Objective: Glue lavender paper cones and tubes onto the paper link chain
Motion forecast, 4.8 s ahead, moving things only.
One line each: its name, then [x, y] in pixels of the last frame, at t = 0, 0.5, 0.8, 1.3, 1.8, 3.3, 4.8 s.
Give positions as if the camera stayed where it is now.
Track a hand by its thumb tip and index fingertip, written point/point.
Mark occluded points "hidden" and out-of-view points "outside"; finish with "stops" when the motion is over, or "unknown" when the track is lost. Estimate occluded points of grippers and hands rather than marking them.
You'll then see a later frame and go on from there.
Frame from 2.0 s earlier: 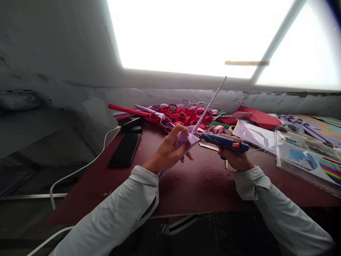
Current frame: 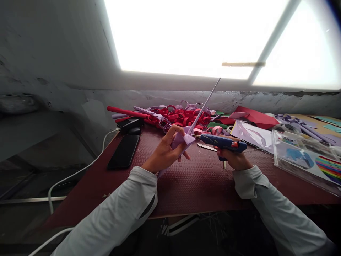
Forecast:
blue hot glue gun: [222, 143] [221, 144] [220, 145] [220, 145] [228, 138] [264, 172] [264, 172]
left hand: [191, 144]/[184, 138] [190, 143]/[184, 138] [191, 144]/[184, 137] [191, 144]/[184, 137] [191, 145]/[184, 133] [190, 145]/[193, 128] [193, 147]/[181, 128]

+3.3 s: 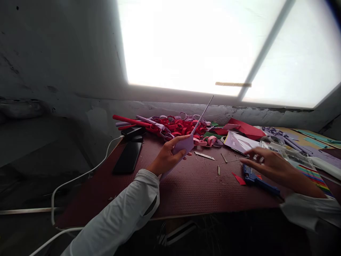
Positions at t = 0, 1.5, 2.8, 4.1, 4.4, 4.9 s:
lavender paper cone with thin tube: [184, 145] [184, 151] [169, 138] [184, 150] [182, 152] [181, 156]
left hand: [190, 152]/[192, 138] [192, 153]/[182, 138] [169, 134]/[161, 133] [190, 148]/[182, 137] [191, 148]/[184, 143] [183, 145]/[180, 145]
right hand: [247, 167]/[252, 160] [191, 141]/[192, 146] [197, 138]/[199, 142] [196, 135]/[197, 141] [188, 146]/[190, 144] [188, 150]/[185, 153]

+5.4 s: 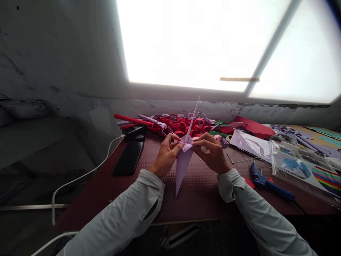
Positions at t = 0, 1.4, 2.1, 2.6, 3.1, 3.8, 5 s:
blue hot glue gun: [259, 179] hidden [267, 151] [213, 125] [215, 130] [212, 131] [211, 136]
left hand: [188, 143]/[180, 142] [191, 148]/[186, 144] [192, 148]/[185, 144] [191, 148]/[185, 147] [193, 153]/[186, 147] [192, 151]/[186, 148] [191, 151]/[186, 148]

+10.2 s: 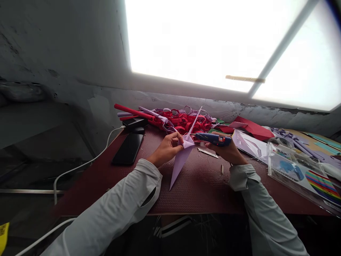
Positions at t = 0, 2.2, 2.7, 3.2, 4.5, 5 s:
lavender paper cone with thin tube: [183, 153] [174, 176] stops
blue hot glue gun: [214, 139] [251, 174] [251, 174] [251, 174] [229, 134] [224, 139]
translucent glue stick: hidden hidden hidden [316, 197] [204, 143] [203, 147]
right hand: [205, 145]/[207, 144] outside/[338, 182] unknown

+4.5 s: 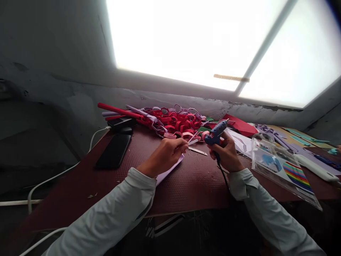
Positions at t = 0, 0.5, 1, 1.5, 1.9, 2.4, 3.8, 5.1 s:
blue hot glue gun: [216, 133] [211, 137] [211, 137] [210, 138] [210, 138] [209, 139] [208, 142] [204, 142]
translucent glue stick: [192, 142] [191, 147] [192, 147] [191, 149] [192, 149] [191, 150] [190, 153] [193, 154]
left hand: [188, 148]/[190, 150] [190, 151]/[190, 156] [192, 151]/[192, 157] [192, 151]/[193, 157] [192, 150]/[194, 157] [194, 153]/[194, 160] [196, 157]/[192, 162] [199, 156]/[196, 160]
right hand: [206, 144]/[212, 137] [199, 145]/[205, 138] [199, 146]/[205, 136] [199, 147]/[202, 144] [198, 148]/[201, 143] [197, 150]/[201, 148] [197, 155]/[199, 151] [193, 156]/[196, 145]

